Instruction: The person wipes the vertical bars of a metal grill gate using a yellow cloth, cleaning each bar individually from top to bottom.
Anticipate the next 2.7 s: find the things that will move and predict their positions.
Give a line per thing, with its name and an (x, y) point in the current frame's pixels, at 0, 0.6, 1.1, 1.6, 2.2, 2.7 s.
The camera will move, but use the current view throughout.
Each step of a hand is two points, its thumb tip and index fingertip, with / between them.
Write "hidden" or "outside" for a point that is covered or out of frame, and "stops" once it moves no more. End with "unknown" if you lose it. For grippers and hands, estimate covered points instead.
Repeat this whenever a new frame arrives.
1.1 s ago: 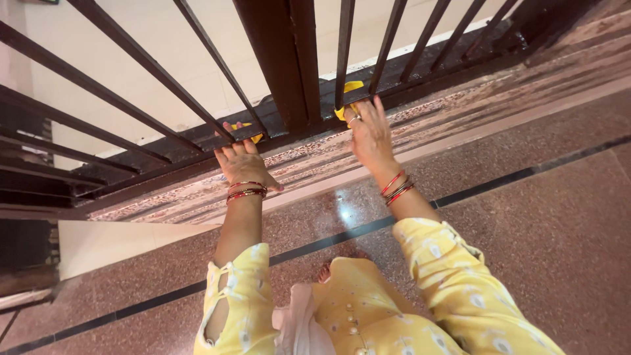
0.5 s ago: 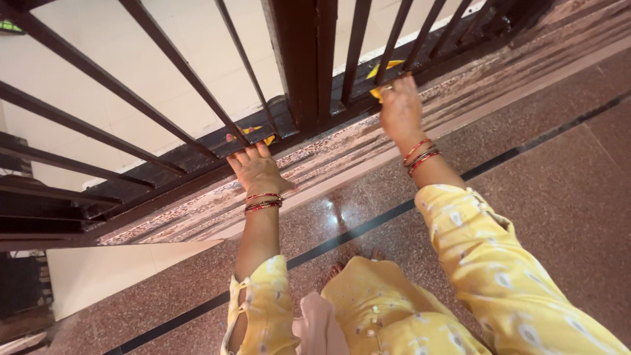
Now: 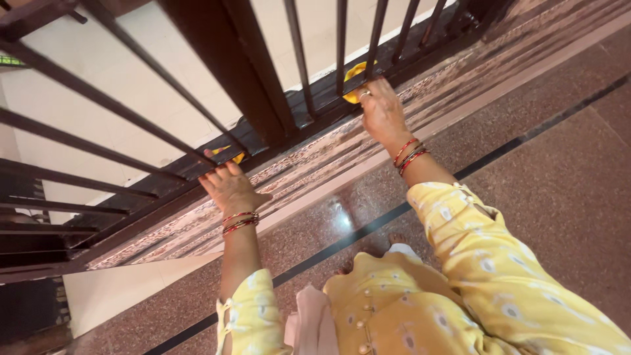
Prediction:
yellow cloth: (230, 155) (220, 186) (323, 83) (324, 82) (308, 66) (315, 107)
yellow cloth: (355, 81) (413, 47) (454, 3) (405, 37) (371, 38) (391, 68)
left hand: (276, 196)/(221, 155) (232, 200)/(215, 188) (327, 90)/(311, 65) (326, 94)/(303, 72) (322, 76)/(312, 64) (324, 116)/(316, 109)
right hand: (368, 103)/(354, 89) (421, 76)/(413, 57) (452, 21)/outside (412, 51)/(418, 26) (377, 48)/(381, 25) (388, 83)/(386, 66)

